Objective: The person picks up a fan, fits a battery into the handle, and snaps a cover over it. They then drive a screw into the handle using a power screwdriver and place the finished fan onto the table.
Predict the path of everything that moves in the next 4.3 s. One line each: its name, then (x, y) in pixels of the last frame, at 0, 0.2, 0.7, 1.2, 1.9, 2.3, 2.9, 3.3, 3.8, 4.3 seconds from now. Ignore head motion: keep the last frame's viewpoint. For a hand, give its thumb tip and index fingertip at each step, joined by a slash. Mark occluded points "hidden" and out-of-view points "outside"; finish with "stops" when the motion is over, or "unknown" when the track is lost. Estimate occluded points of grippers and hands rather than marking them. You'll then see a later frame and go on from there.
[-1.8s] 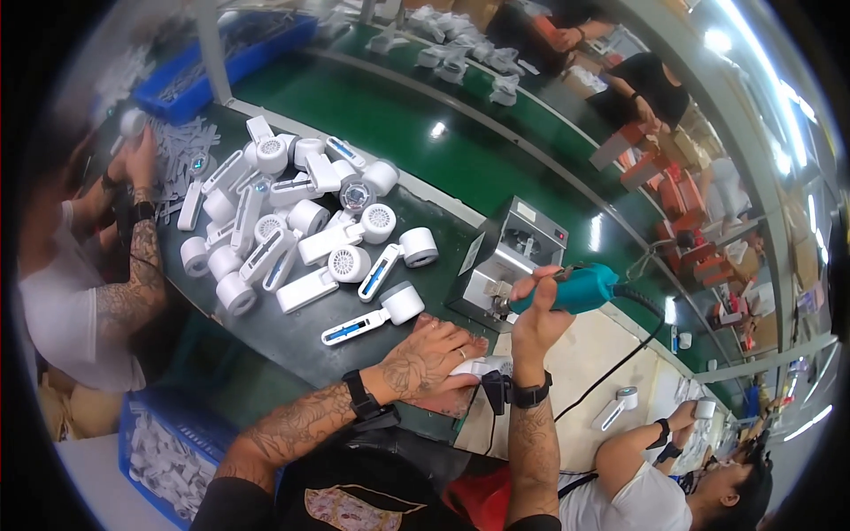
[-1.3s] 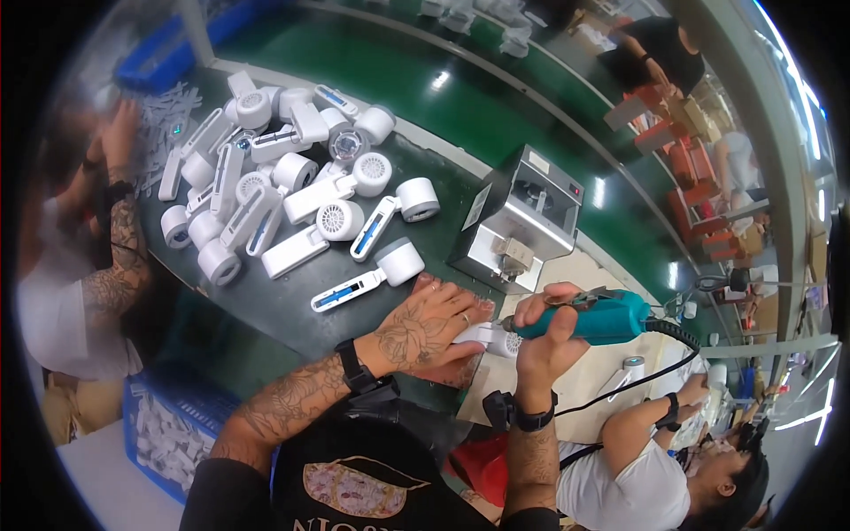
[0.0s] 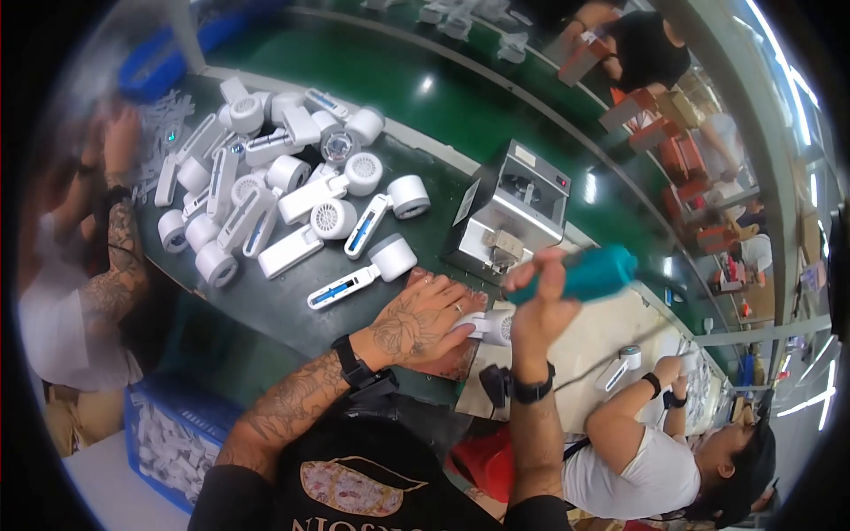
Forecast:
teal power screwdriver: (582, 276) (581, 331) (565, 327) (571, 393) (586, 418) (579, 439) (599, 410) (612, 389) (577, 247) (584, 306)
white handheld fan: (481, 325) (483, 325) (474, 323) (462, 317) (244, 75) hidden hidden hidden hidden hidden
white handheld fan: (623, 366) (623, 366) (623, 366) (623, 366) (623, 366) (623, 366) (604, 348) (495, 340) (481, 330) (481, 329)
left hand: (468, 330)/(480, 299) (469, 334)/(483, 301) (468, 334)/(480, 301) (435, 336)/(441, 303) (255, 77)/(238, 61) (595, 353)/(588, 335) (594, 360)/(590, 344) (473, 352)/(482, 331) (473, 349)/(482, 313) (473, 341)/(482, 303)
right hand: (555, 261)/(543, 256) (562, 322)/(544, 302) (540, 322)/(527, 318) (621, 412)/(598, 364) (568, 417)/(559, 384) (554, 444)/(549, 408) (577, 396)/(587, 381) (608, 391)/(587, 343) (560, 235)/(545, 228) (566, 298)/(543, 279)

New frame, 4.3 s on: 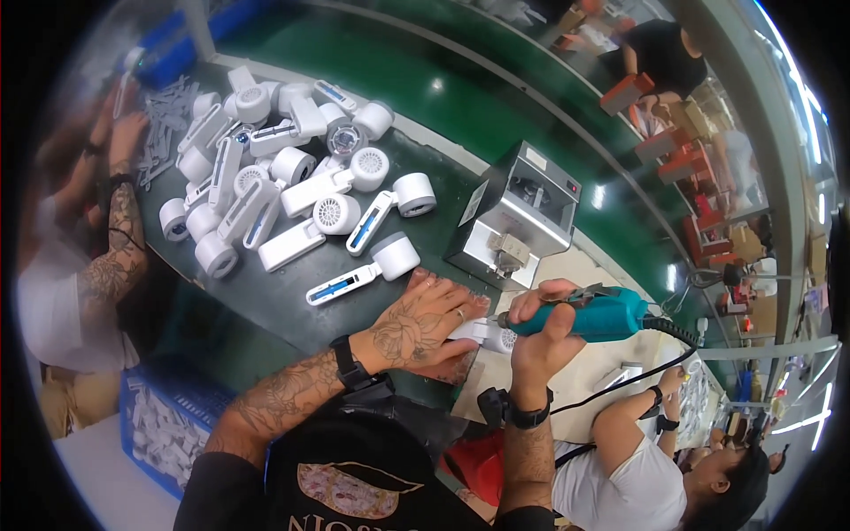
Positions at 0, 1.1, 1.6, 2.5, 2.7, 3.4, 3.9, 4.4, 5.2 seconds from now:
teal power screwdriver: (587, 316) (591, 260) (584, 337) (586, 352) (583, 354) (580, 354) (558, 342) (585, 402) (564, 420)
white handheld fan: (481, 333) (481, 331) (483, 331) (484, 330) (488, 328) (486, 330) (475, 329) (458, 344) (169, 127)
left hand: (472, 345)/(483, 306) (472, 343)/(482, 308) (467, 336)/(484, 306) (469, 339)/(483, 310) (467, 349)/(473, 333) (467, 341)/(477, 324) (465, 338)/(484, 312) (422, 355)/(439, 336) (167, 158)/(170, 131)
right hand: (569, 308)/(547, 286) (572, 244)/(559, 236) (566, 328)/(547, 302) (573, 351)/(552, 315) (574, 357)/(549, 318) (566, 354)/(549, 318) (520, 333)/(516, 326) (564, 411)/(543, 367) (537, 435)/(540, 385)

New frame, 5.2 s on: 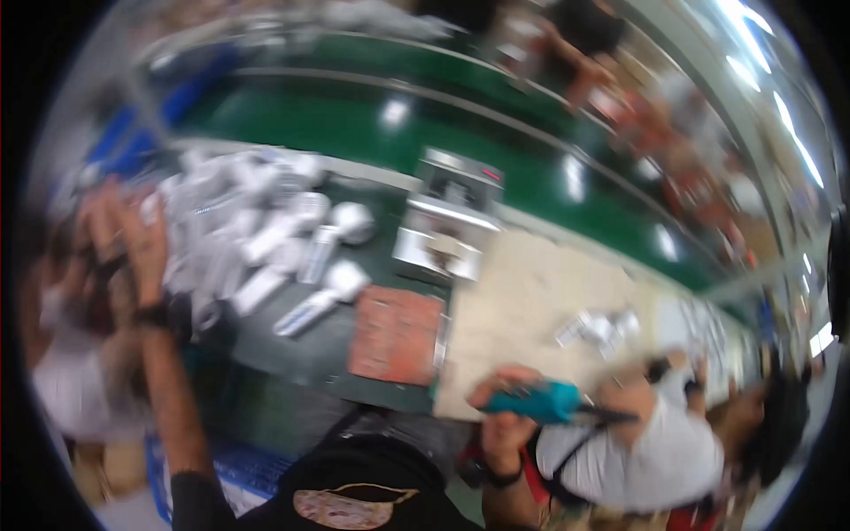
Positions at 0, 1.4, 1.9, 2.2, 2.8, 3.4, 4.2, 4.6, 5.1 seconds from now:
teal power screwdriver: (534, 401) (541, 361) (512, 341) (511, 340) (514, 344) (514, 247) (507, 296) (500, 294) (506, 235)
white handheld fan: (580, 328) (441, 343) (422, 348) (423, 346) (422, 351) (425, 337) stops
left hand: (153, 234)/(151, 211) (432, 363)/(435, 339) (438, 365)/(437, 340) (438, 368)/(435, 342) (437, 369)/(430, 349) (435, 351)/(437, 313) (436, 351)/(439, 315) (437, 351)/(435, 318) (429, 347)/(435, 314)
right hand: (503, 419)/(505, 372) (535, 373)/(512, 324) (499, 354)/(480, 310) (494, 351)/(478, 310) (489, 352)/(476, 312) (492, 237)/(480, 230) (483, 293)/(474, 277) (476, 290)/(468, 294) (482, 226)/(475, 225)

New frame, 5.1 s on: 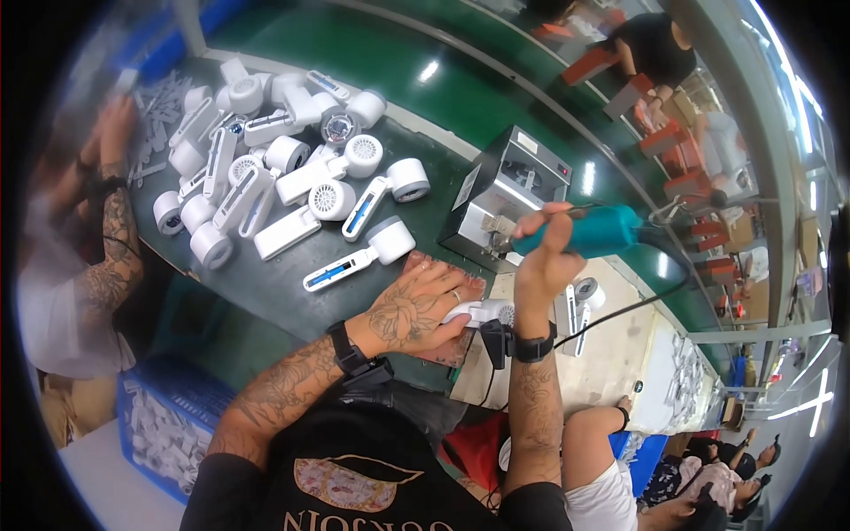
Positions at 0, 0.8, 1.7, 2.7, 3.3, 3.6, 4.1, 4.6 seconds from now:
teal power screwdriver: (582, 232) (575, 318) (616, 416) (580, 417) (619, 360) (599, 247) (579, 256) (567, 284)
white handheld fan: (478, 313) (480, 310) (381, 205) hidden hidden hidden hidden hidden
white handheld fan: (579, 297) (579, 297) (579, 297) (580, 284) (506, 318) (485, 316) (481, 306) (480, 309)
left hand: (465, 322)/(477, 289) (468, 321)/(482, 293) (336, 237)/(339, 204) (562, 319)/(567, 293) (470, 323)/(481, 304) (468, 325)/(480, 293) stops
right hand: (565, 217)/(549, 212) (551, 316)/(535, 292) (595, 422)/(584, 382) (554, 415)/(561, 386) (615, 369)/(582, 321) (585, 238)/(564, 210) (559, 242)/(540, 233) (549, 277)/(531, 270)

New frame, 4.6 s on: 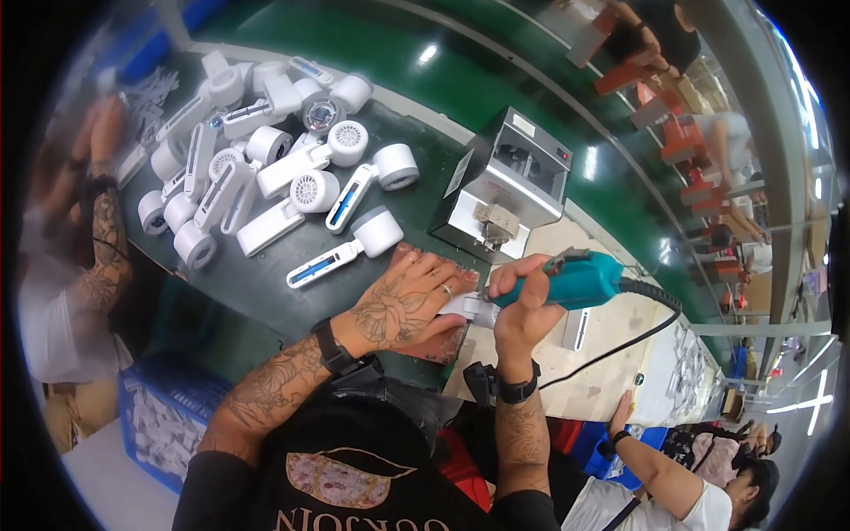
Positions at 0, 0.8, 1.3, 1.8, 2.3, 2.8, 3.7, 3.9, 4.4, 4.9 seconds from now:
teal power screwdriver: (564, 281) (576, 223) (576, 315) (562, 312) (584, 394) (561, 409) (605, 389) (624, 367) (571, 218) (575, 297)
white handheld fan: (469, 308) (474, 307) (472, 303) (466, 300) (211, 161) hidden hidden hidden hidden hidden
white handheld fan: (579, 327) (579, 327) (579, 327) (579, 327) (579, 327) (579, 327) (542, 335) (485, 325) (468, 319) (471, 316)
left hand: (462, 321)/(469, 282) (461, 322)/(471, 281) (459, 315)/(473, 281) (456, 314)/(471, 284) (220, 164)/(215, 145) (442, 187)/(439, 153) (511, 335)/(507, 321) (459, 321)/(460, 302) (462, 331)/(472, 293) (462, 328)/(470, 292)
right hand: (544, 275)/(525, 264) (553, 206)/(538, 203) (556, 310)/(537, 284) (533, 301)/(519, 293) (590, 409)/(564, 365) (541, 422)/(540, 373) (599, 393)/(584, 365) (623, 377)/(593, 332) (548, 202)/(535, 197) (556, 293)/(535, 265)

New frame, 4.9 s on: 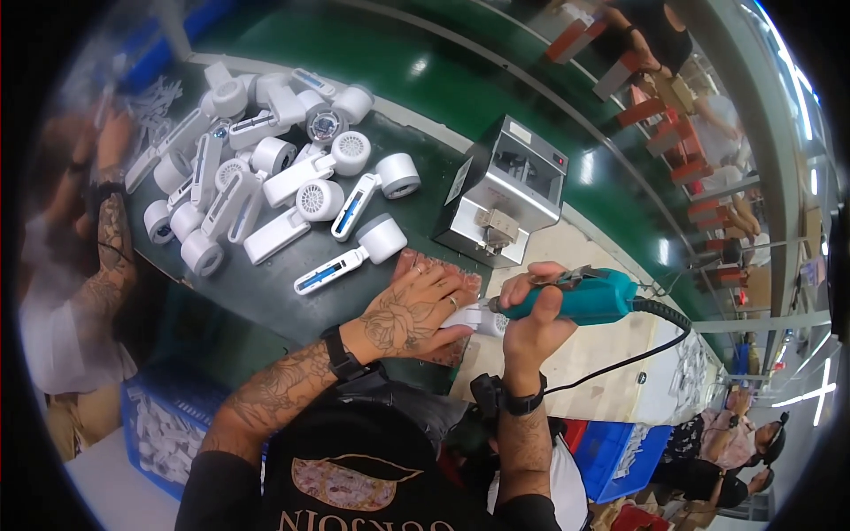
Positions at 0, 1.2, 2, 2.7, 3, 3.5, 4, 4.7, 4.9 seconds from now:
teal power screwdriver: (575, 297) (580, 258) (556, 329) (580, 437) (582, 402) (586, 293) stops
white handheld fan: (475, 319) (477, 315) (473, 315) (389, 249) (154, 122) hidden hidden hidden hidden
left hand: (467, 332)/(473, 297) (463, 326)/(472, 288) (462, 325)/(472, 292) (379, 268)/(374, 238) (167, 131)/(157, 121) (346, 311)/(356, 300) (366, 332)/(371, 310) (420, 302)/(422, 263) (447, 219)/(445, 187)
right hand: (556, 293)/(536, 268) (559, 237)/(541, 233) (540, 310)/(525, 306) (592, 379)/(600, 346) (549, 360)/(581, 339) (495, 347)/(529, 331) (458, 341)/(473, 328) (468, 337)/(490, 320) (500, 302)/(513, 282)

